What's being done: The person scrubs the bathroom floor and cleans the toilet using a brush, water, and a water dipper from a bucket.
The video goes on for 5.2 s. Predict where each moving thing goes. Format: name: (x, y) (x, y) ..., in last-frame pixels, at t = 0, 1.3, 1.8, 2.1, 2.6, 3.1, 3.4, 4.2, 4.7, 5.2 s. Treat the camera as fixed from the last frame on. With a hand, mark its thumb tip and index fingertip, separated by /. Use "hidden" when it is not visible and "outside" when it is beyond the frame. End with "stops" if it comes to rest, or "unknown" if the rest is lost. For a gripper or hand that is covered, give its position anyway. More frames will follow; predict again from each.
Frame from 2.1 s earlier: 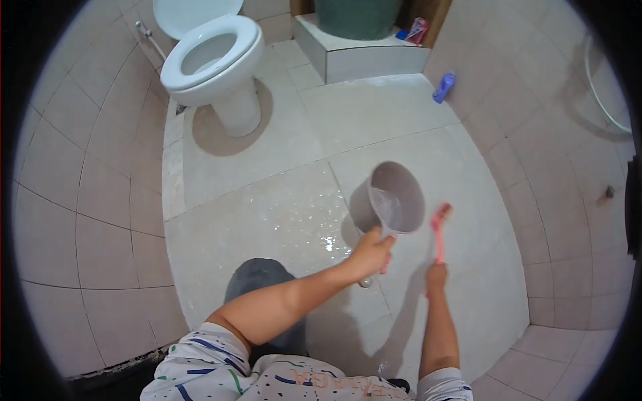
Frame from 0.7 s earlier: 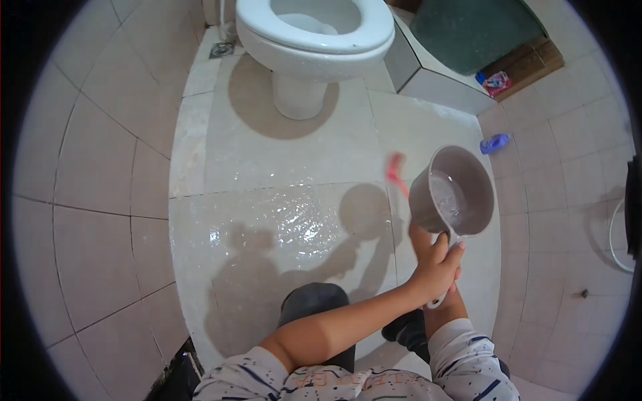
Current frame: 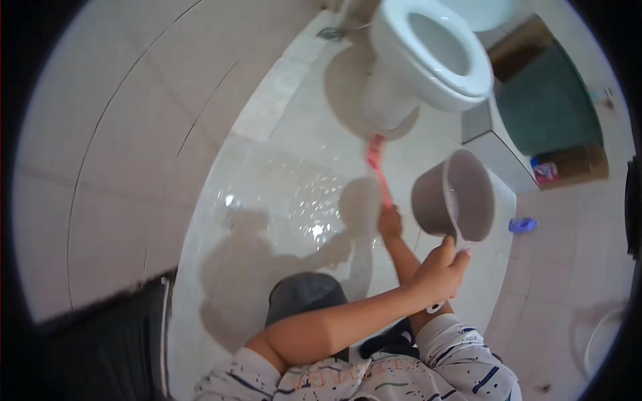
gray plastic water dipper: (454, 200) (377, 147) (358, 132) (375, 142) (389, 166) (418, 194) (419, 196) (400, 225) (427, 257) (440, 271)
pink long-handled scrub brush: (380, 174) (311, 133) (297, 129) (257, 239) (281, 258) (332, 249) (451, 274) (435, 257) (481, 210) (487, 198)
left hand: (465, 253)/(458, 251) (416, 208)/(409, 220) (401, 189)/(398, 200) (411, 187)/(408, 197) (424, 216)/(417, 224) (435, 246)/(429, 250) (419, 246)/(418, 247) (376, 264)/(378, 268) (417, 295)/(417, 298) (436, 304)/(433, 305)
right hand: (378, 212)/(382, 216) (329, 155)/(339, 158) (311, 151)/(321, 156) (295, 239)/(302, 233) (334, 263)/(337, 263) (389, 271)/(397, 275) (442, 290)/(440, 297) (456, 274)/(456, 271) (482, 230)/(478, 230) (485, 216)/(481, 217)

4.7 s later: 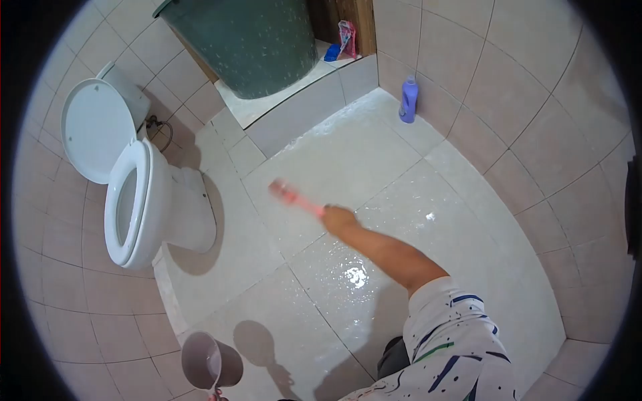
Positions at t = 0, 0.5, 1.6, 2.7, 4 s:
gray plastic water dipper: (211, 364) (242, 359) (226, 259) (335, 154) (384, 216)
pink long-handled scrub brush: (305, 204) (310, 174) (400, 191) (396, 244) (521, 339)
left hand: (213, 395)/(220, 395) (240, 392)/(249, 391) (206, 320)/(222, 321) (301, 180)/(310, 188) (345, 227)/(349, 236)
right hand: (331, 214)/(336, 212) (331, 187)/(335, 188) (419, 220)/(422, 223) (428, 266)/(435, 269) (503, 353)/(498, 359)

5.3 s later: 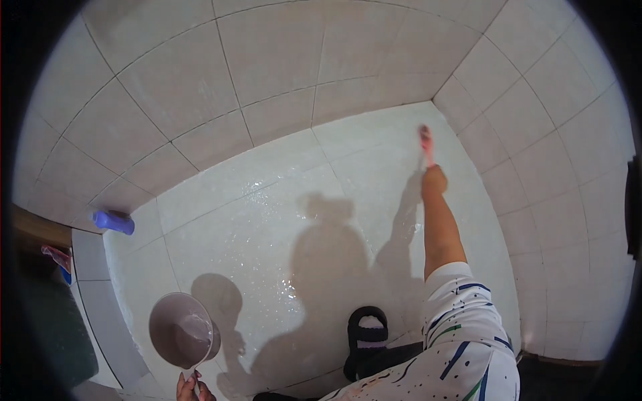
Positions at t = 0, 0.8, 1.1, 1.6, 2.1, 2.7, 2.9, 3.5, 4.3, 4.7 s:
gray plastic water dipper: (185, 334) (194, 344) (189, 351) (170, 354) outside outside outside outside outside outside
pink long-handled scrub brush: (428, 152) (387, 249) (495, 285) (465, 211) (262, 197) (170, 304) (187, 338) (177, 338) (178, 310) (178, 349)
left hand: (188, 376)/(197, 372) (197, 384)/(203, 380) (193, 390)/(200, 387) (182, 396)/(190, 392) outside outside outside outside unknown
right hand: (428, 168)/(430, 173) (425, 270)/(431, 276) (487, 295)/(487, 302) (466, 224)/(466, 237) (282, 205)/(300, 200) (191, 306)/(202, 296) (207, 335)/(218, 323) (191, 344)/(197, 350) (194, 314)/(201, 330) (198, 347)/(209, 359)

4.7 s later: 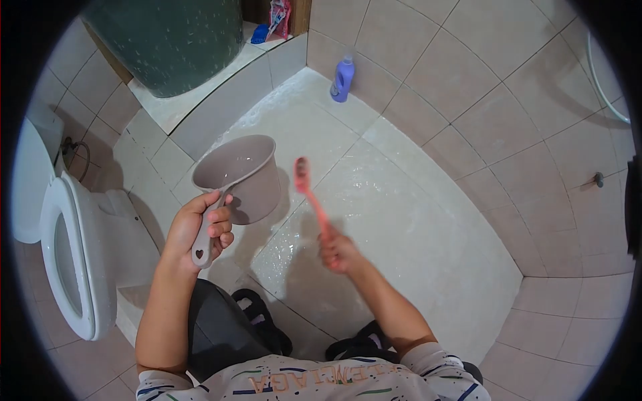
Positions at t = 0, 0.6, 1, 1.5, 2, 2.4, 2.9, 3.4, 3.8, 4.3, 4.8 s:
gray plastic water dipper: (238, 181) (247, 187) (244, 189) (250, 179) (251, 175) (217, 157) (160, 138) (157, 136) (171, 124) (282, 232) (368, 297)
pink long-handled scrub brush: (314, 203) (390, 187) (357, 170) (347, 161) (335, 162) (307, 163) (253, 180) (254, 153) (278, 153) (266, 156) (217, 209)
left hand: (215, 191)/(227, 198) (213, 203)/(227, 209) (207, 206)/(222, 212) (217, 199)/(231, 206) (216, 199)/(231, 206) (183, 185)/(199, 190) (134, 181)/(151, 176) (140, 176)/(154, 174) (164, 162)/(178, 166) (291, 301)/(279, 307) (406, 348)/(393, 343)
right hand: (333, 222)/(331, 238) (388, 202)/(382, 214) (367, 188)/(367, 204) (353, 184)/(356, 197) (347, 182)/(350, 194) (323, 182)/(327, 201) (275, 194)/(282, 208) (275, 162)/(287, 181) (297, 173)/(305, 191) (295, 159)/(308, 172) (243, 210)/(258, 225)

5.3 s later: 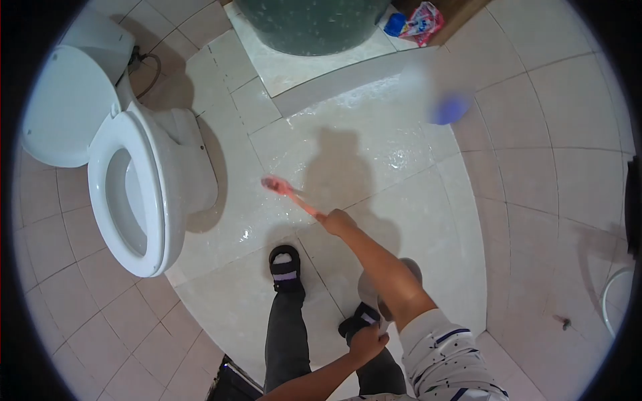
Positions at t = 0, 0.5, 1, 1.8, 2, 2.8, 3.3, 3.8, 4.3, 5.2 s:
gray plastic water dipper: (375, 291) (388, 288) (396, 253) (453, 238) (452, 233) (450, 239) (458, 243) (450, 232) (464, 264) (478, 287)
pink long-handled scrub brush: (299, 200) (391, 196) (424, 223) (448, 252) (447, 256) (464, 305) (451, 301) (460, 311) (471, 327) (453, 347)
left hand: (386, 335)/(377, 330) (381, 329)/(374, 326) (393, 297)/(389, 298) (423, 263)/(422, 262) (421, 260)/(419, 259) (425, 254)/(422, 254) (434, 254)/(431, 255) (422, 247)/(420, 245) (445, 276)/(443, 274) (461, 296)/(459, 296)
right hand: (323, 206)/(336, 217) (404, 217)/(403, 235) (432, 245)/(426, 261) (446, 271)/(437, 283) (450, 276)/(442, 286) (453, 317)/(441, 322) (441, 318)/(427, 323) (448, 323)/(436, 325) (459, 337)/(448, 338) (440, 359)/(429, 359)

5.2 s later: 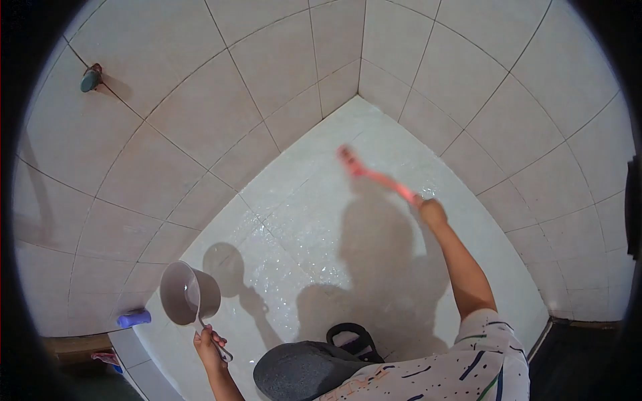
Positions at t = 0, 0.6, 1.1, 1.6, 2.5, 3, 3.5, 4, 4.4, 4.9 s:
gray plastic water dipper: (190, 298) (193, 301) (194, 302) (191, 303) (195, 296) (193, 295) (196, 294) (171, 335) (159, 363) (172, 377)
pink long-handled scrub brush: (380, 178) (441, 193) (417, 183) (394, 186) (319, 253) (368, 208) (378, 200) (301, 219) (286, 200) (287, 209)
left hand: (209, 327)/(209, 331) (212, 327)/(214, 332) (215, 332)/(216, 336) (212, 336)/(213, 340) (218, 328)/(219, 333) (218, 327)/(219, 330) (223, 327)/(224, 330) (200, 371)/(200, 374) (187, 387)/(188, 389) (194, 400)/outside
right hand: (408, 200)/(417, 214) (447, 227)/(451, 241) (428, 215)/(433, 232) (416, 213)/(416, 231) (357, 257)/(368, 256) (402, 224)/(413, 229) (406, 215)/(415, 223) (337, 224)/(352, 226) (304, 209)/(321, 206) (303, 221)/(321, 216)

